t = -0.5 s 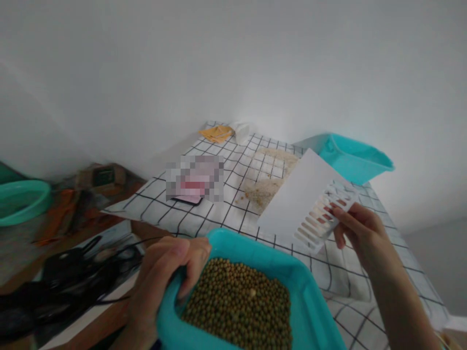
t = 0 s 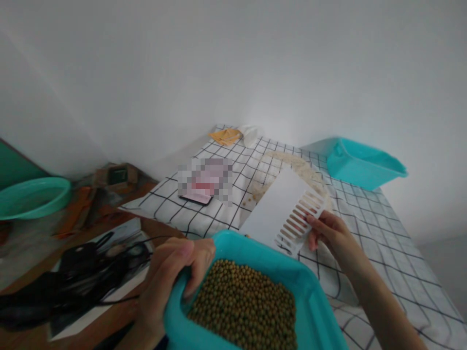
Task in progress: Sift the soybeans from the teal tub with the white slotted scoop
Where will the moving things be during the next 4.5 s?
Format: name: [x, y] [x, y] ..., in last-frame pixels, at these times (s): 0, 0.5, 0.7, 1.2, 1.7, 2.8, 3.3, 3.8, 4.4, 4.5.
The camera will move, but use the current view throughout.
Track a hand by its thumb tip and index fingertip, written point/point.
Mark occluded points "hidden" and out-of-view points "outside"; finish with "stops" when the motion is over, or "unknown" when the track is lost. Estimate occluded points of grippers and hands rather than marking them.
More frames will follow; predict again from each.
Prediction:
teal tub of green beans: hidden [248, 296] [244, 297] hidden hidden [271, 305] [273, 309] [275, 312] [266, 296] [267, 302]
white slotted scoop: [285, 211] [300, 207] [331, 197] [346, 212] [335, 216] [296, 212] [314, 208] [294, 214] [300, 213] [288, 216]
right hand: [304, 216]/[302, 225] [323, 215]/[319, 221] [353, 217]/[349, 223] [366, 230]/[367, 239] [357, 234]/[353, 236] [319, 218]/[318, 224] [338, 221]/[335, 227] [312, 220]/[311, 226] [323, 218]/[322, 226] [306, 219]/[312, 228]

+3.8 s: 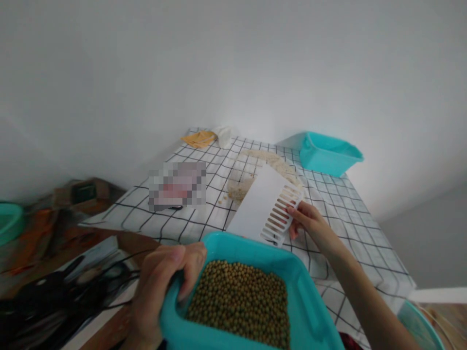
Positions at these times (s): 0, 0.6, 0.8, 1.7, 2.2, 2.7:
teal tub of green beans: [244, 297] [236, 284] [236, 289] [219, 296] [217, 290] [217, 291]
white slotted scoop: [266, 206] [273, 205] [263, 210] [256, 206] [264, 204] [269, 202]
left hand: [180, 245]/[174, 300] [180, 262]/[179, 313] [180, 259]/[179, 312] [153, 253]/[151, 310] [154, 257]/[152, 312] [154, 256]/[151, 314]
right hand: [281, 209]/[283, 215] [292, 206]/[294, 214] [277, 209]/[286, 217] [275, 206]/[275, 213] [283, 204]/[283, 214] [286, 212]/[286, 218]

